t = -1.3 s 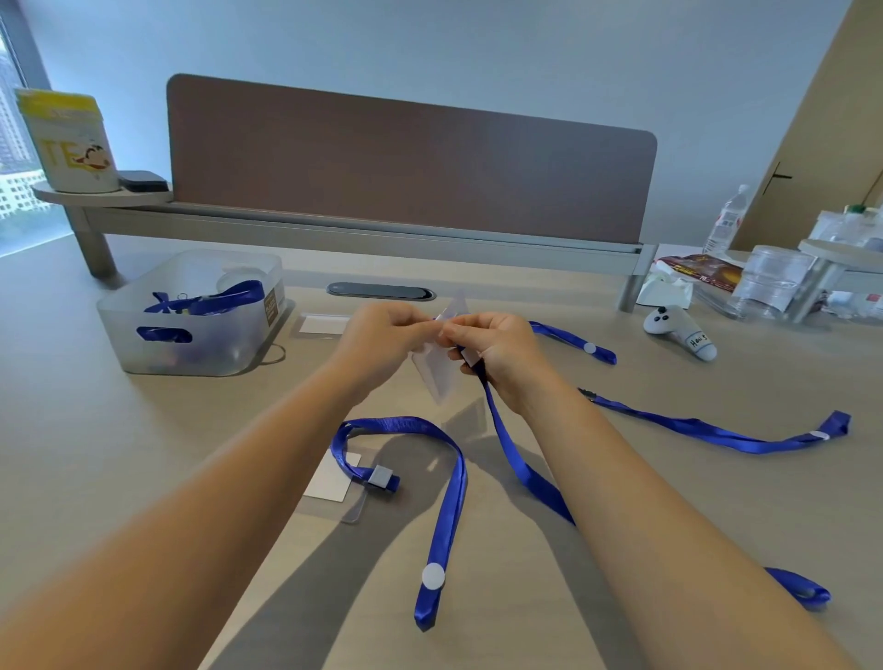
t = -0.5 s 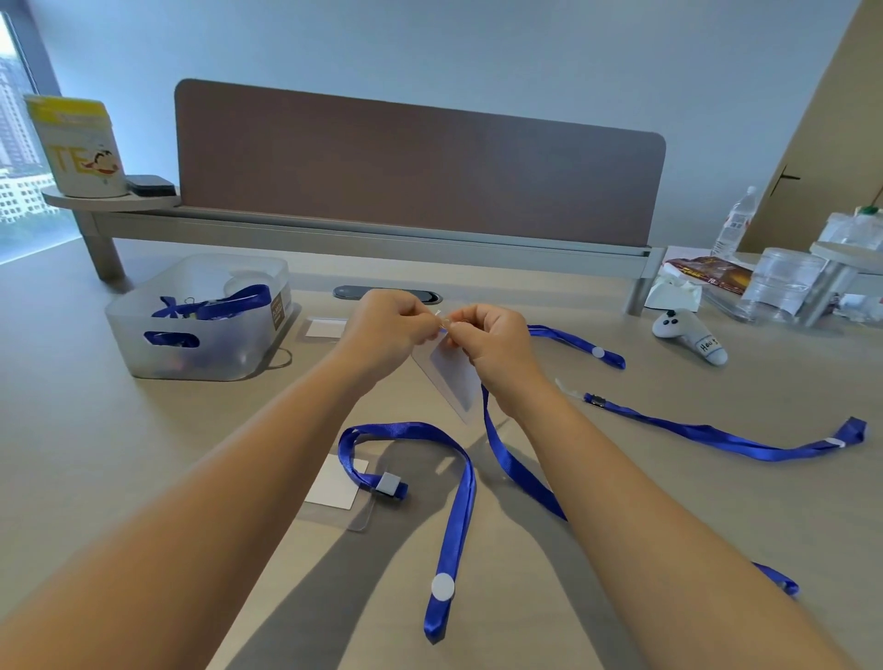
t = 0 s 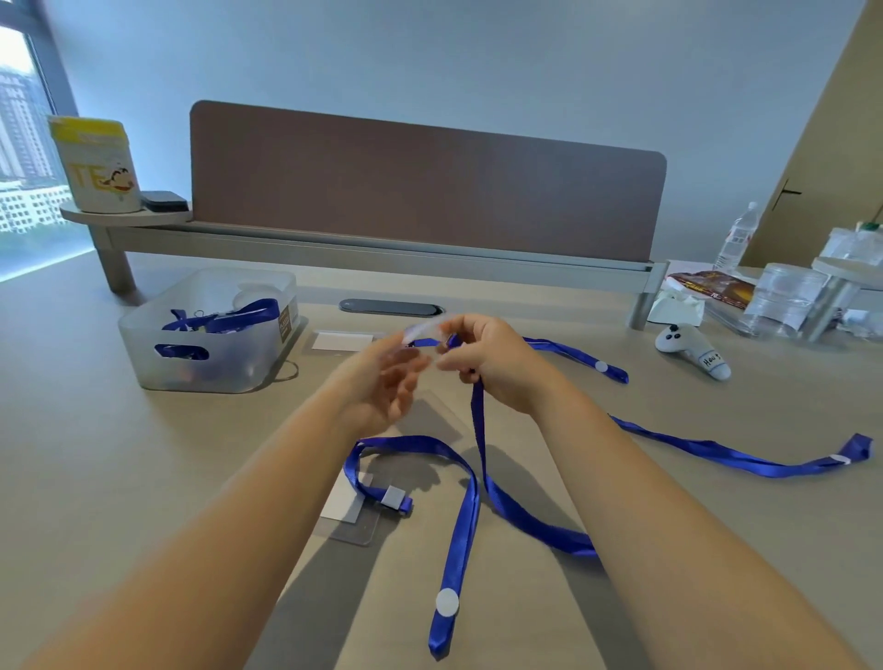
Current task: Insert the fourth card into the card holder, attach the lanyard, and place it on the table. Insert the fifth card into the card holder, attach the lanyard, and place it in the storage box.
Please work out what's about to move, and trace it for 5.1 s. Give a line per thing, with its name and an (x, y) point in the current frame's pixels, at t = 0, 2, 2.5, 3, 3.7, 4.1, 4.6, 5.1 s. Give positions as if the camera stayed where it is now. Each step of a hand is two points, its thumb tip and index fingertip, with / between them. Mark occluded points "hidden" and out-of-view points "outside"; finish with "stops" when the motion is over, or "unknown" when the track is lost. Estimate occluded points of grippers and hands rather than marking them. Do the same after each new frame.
clear card holder with white card: (422, 333) (345, 368) (334, 373) (334, 373) (334, 373) (334, 373) hidden hidden
blue lanyard with white buckle: (531, 525) (537, 374) stops
clear card holder with white card: (345, 503) (345, 503) (345, 503) (333, 504) (284, 361) (308, 359) (348, 417) (349, 387)
blue lanyard with round white snap: (470, 481) (470, 481) (470, 481) (457, 484) (435, 467) (416, 476) (434, 466) (441, 474)
left hand: (406, 332)/(430, 360) (363, 360)/(353, 367) (361, 430)/(351, 396) (333, 528)/(319, 486) (269, 362)/(272, 361) (287, 359)/(291, 352) (351, 419)/(345, 368) (356, 381)/(357, 350)
right hand: (434, 363)/(425, 342) (594, 359)/(588, 376) (492, 376)/(486, 379) (421, 456)/(417, 445) (414, 389)/(413, 379) (358, 387)/(340, 384) (376, 371)/(367, 386) (362, 374)/(362, 370)

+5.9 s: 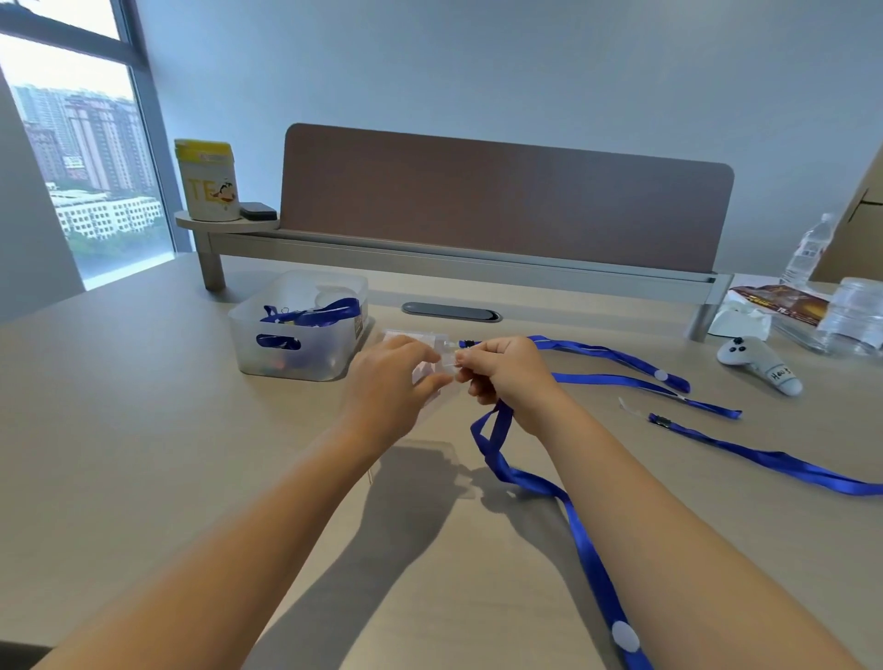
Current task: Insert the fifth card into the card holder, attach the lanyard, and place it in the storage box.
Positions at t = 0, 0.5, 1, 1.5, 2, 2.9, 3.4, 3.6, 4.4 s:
clear card holder with white card: (430, 373) (438, 401) (434, 402) (419, 404) (433, 385) (357, 329) (367, 375) (349, 380) (260, 352)
blue lanyard with round white snap: (521, 478) (511, 481) (500, 482) (480, 478) (475, 489) (480, 457) (429, 457) (412, 449) (380, 325)
left hand: (449, 361)/(438, 344) (434, 364)/(431, 366) (419, 365)/(413, 365) (419, 334)/(418, 341) (430, 340)/(428, 313) (350, 322)/(353, 306) (360, 362)/(367, 352) (345, 375)/(354, 362) (241, 338)/(256, 328)
right hand: (453, 351)/(454, 366) (449, 349)/(439, 360) (435, 351)/(426, 363) (429, 348)/(422, 361) (436, 324)/(427, 329) (445, 257)/(439, 242) (433, 417)/(429, 417) (415, 482)/(413, 475) (396, 331)/(385, 328)

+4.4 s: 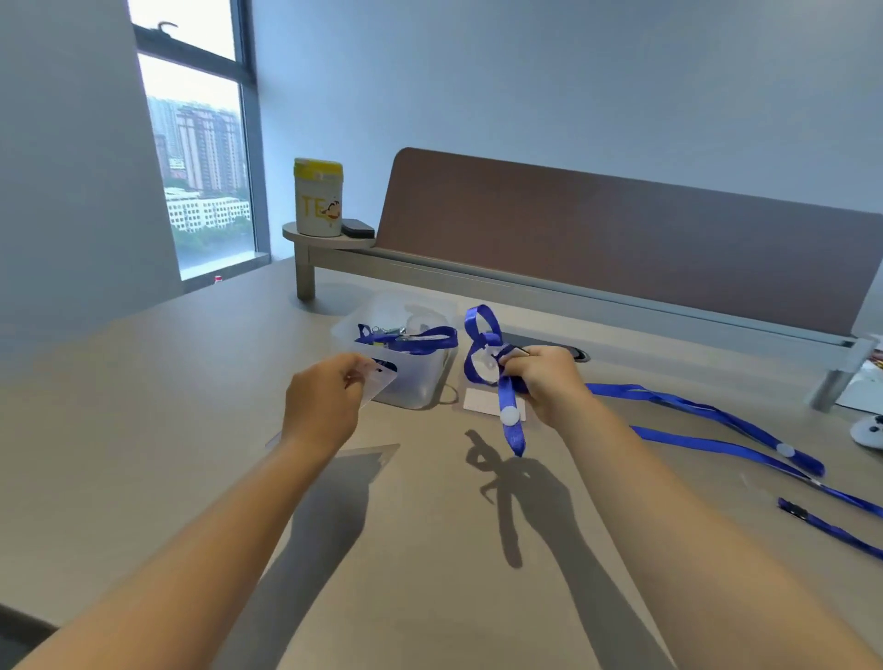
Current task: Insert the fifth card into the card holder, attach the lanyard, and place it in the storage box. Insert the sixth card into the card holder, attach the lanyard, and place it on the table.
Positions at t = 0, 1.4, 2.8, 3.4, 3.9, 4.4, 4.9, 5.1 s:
clear card holder with white card: (370, 380) (521, 382) (668, 451) (651, 434) (630, 435) (615, 422) (623, 456) (627, 465)
blue lanyard with round white snap: (493, 366) (410, 337) stops
blue lanyard with black buckle: (848, 539) (848, 539) outside outside outside (859, 640) (827, 616) (815, 606)
left hand: (355, 365)/(368, 355) (510, 372)/(524, 363) (657, 426)/(664, 412) (644, 408)/(643, 386) (618, 403)/(633, 370) (602, 415)/(620, 394) (623, 399)/(625, 416) (618, 396)/(630, 419)
right hand: (504, 372)/(498, 370) (629, 422)/(614, 419) (733, 459)/(724, 467) (687, 437)/(696, 459) (664, 402)/(655, 424) (637, 408)/(626, 421) (621, 412)/(605, 418) (615, 408)/(601, 415)

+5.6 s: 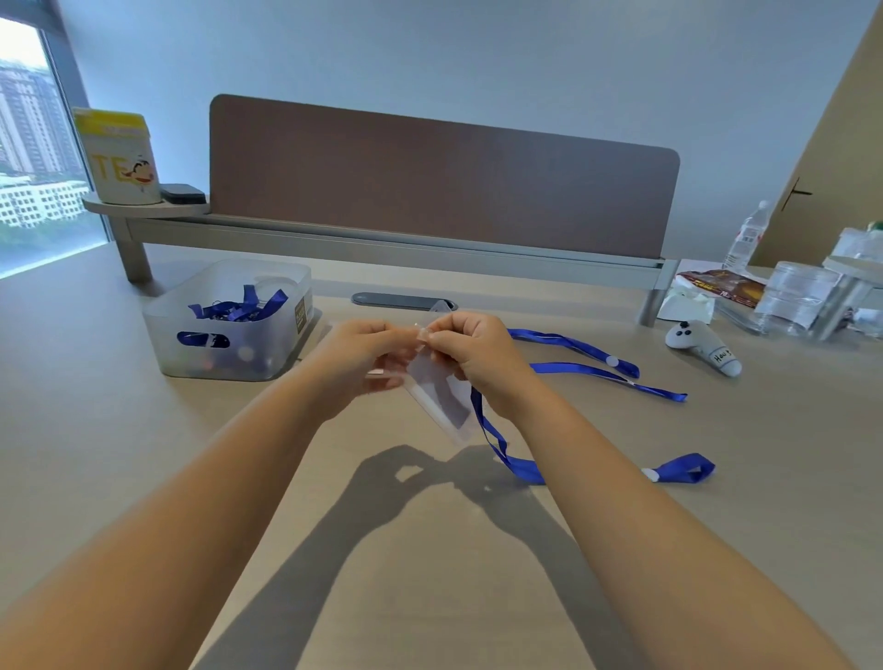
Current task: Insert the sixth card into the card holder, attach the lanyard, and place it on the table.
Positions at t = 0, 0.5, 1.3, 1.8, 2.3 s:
clear card holder with white card: (441, 387) (409, 341) (343, 333) (330, 376) (348, 400)
blue lanyard with black buckle: (527, 471) (540, 486) (558, 343) (582, 369) (556, 411)
left hand: (421, 321)/(424, 351) (395, 344)/(408, 355) (365, 350)/(362, 342) (349, 388)/(339, 387) (344, 382)/(324, 392)
right hand: (423, 334)/(420, 345) (438, 375)/(427, 353) (551, 332)/(541, 326) (637, 363)/(632, 353) (616, 386)/(604, 383)

